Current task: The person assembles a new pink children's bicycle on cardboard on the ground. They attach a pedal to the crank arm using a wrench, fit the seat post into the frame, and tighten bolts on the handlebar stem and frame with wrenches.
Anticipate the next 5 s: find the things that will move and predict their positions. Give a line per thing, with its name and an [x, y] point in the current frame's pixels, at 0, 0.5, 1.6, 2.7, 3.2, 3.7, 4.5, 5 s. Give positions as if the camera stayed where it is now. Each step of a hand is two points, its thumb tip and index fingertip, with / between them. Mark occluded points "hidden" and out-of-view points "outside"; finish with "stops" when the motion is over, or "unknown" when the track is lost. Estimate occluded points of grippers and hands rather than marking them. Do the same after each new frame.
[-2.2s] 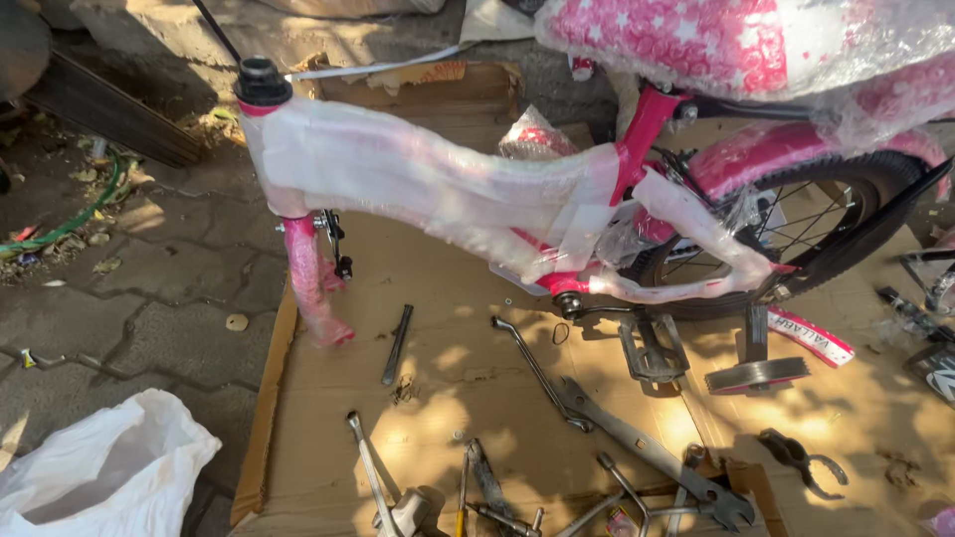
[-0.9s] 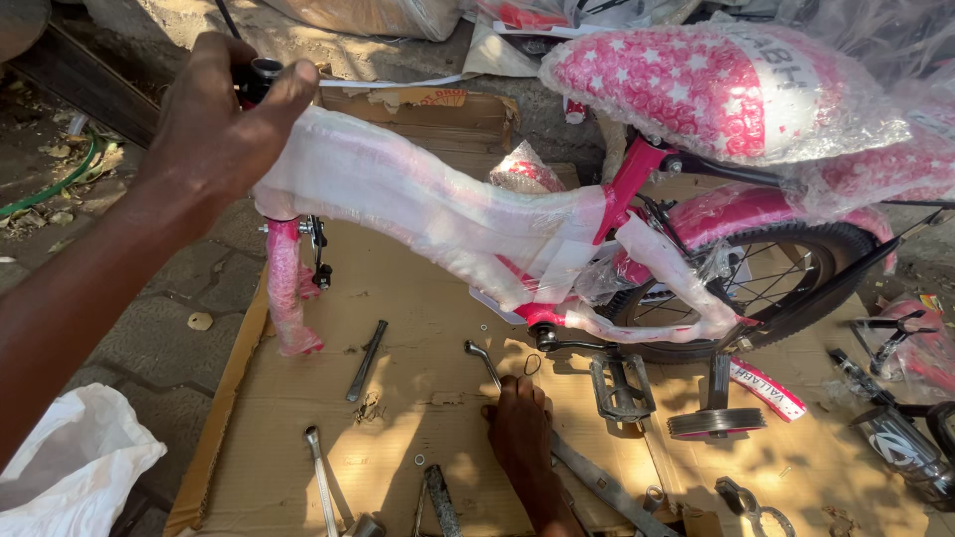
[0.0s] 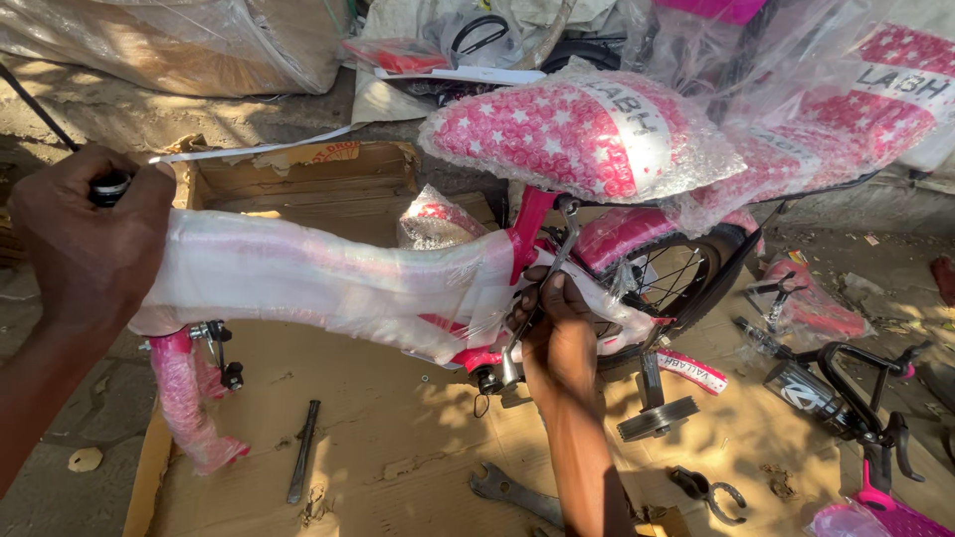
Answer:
pink children's bicycle: [440, 291] [444, 290] [416, 299] hidden hidden hidden [578, 280] [578, 274]
long offset ring wrench: [545, 291] [549, 282] [499, 257] [420, 509] stops
pink and white branded pad: [691, 370] [691, 370] [691, 370] [691, 370] [684, 373] [772, 488] hidden hidden
left hand: [157, 172]/[153, 191] [161, 194]/[165, 207] [163, 203]/[158, 232] unknown
right hand: [558, 274]/[534, 277] [560, 279]/[527, 291] [524, 231]/[491, 261] [710, 317]/[741, 311] [693, 392]/[705, 358] [785, 503]/[748, 475] [721, 490]/[698, 458] [575, 374]/[564, 354]

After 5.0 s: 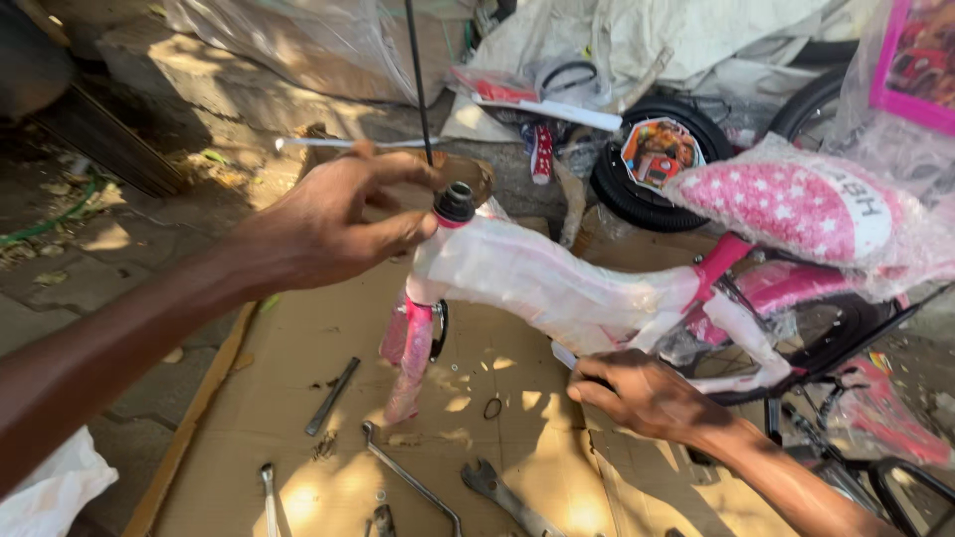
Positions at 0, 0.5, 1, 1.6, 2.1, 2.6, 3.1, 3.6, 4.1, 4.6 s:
pink children's bicycle: [612, 306] [626, 302] [623, 304] [611, 304] [624, 308] [636, 312] [618, 312] [613, 312] [636, 296] [620, 307]
left hand: [437, 233]/[440, 196] [353, 412]/[346, 365] [460, 338]/[405, 318] [446, 324]/[442, 325] [421, 276]/[450, 302] [436, 282]/[449, 313] [349, 303]/[356, 326] [393, 254]/[414, 311] [399, 276]/[417, 303] [408, 274]/[430, 304]
right hand: [587, 399]/[581, 379] [498, 254]/[506, 243] [468, 285]/[490, 216] [509, 254]/[515, 202] [440, 344]/[499, 314] [426, 328]/[443, 327] [450, 353]/[478, 340] [449, 364]/[453, 374] [460, 313]/[450, 299] [440, 482]/[438, 463]

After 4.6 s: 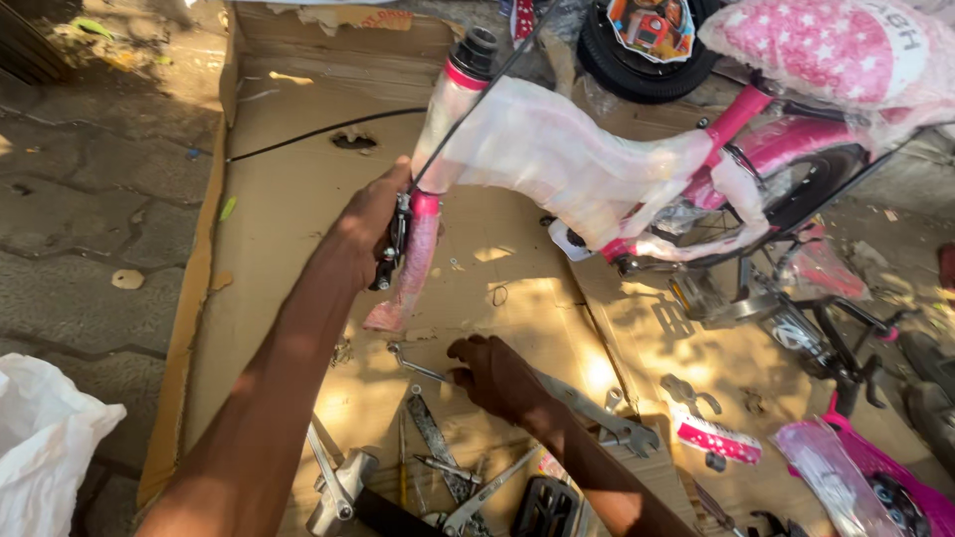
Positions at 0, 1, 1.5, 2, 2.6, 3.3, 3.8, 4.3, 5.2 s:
long offset ring wrench: [445, 379] [514, 428] stops
shiny silver ring spanner: [328, 470] [328, 470] [470, 352] [484, 269] [447, 249] [469, 255] [474, 277] [433, 283] [477, 287]
left hand: [398, 163]/[424, 196] [401, 181]/[422, 217] [398, 180]/[413, 214] [396, 179]/[417, 211] [407, 179]/[434, 207] [400, 181]/[429, 205] [401, 182]/[427, 207] [401, 182]/[437, 212] [404, 183]/[421, 220]
right hand: [455, 371]/[450, 354] [318, 457]/[325, 458] [459, 353]/[463, 351] [460, 244]/[471, 268] [438, 257]/[451, 252] [462, 267]/[455, 261] [459, 260]/[456, 268] [424, 290]/[425, 252] [460, 247]/[467, 272]

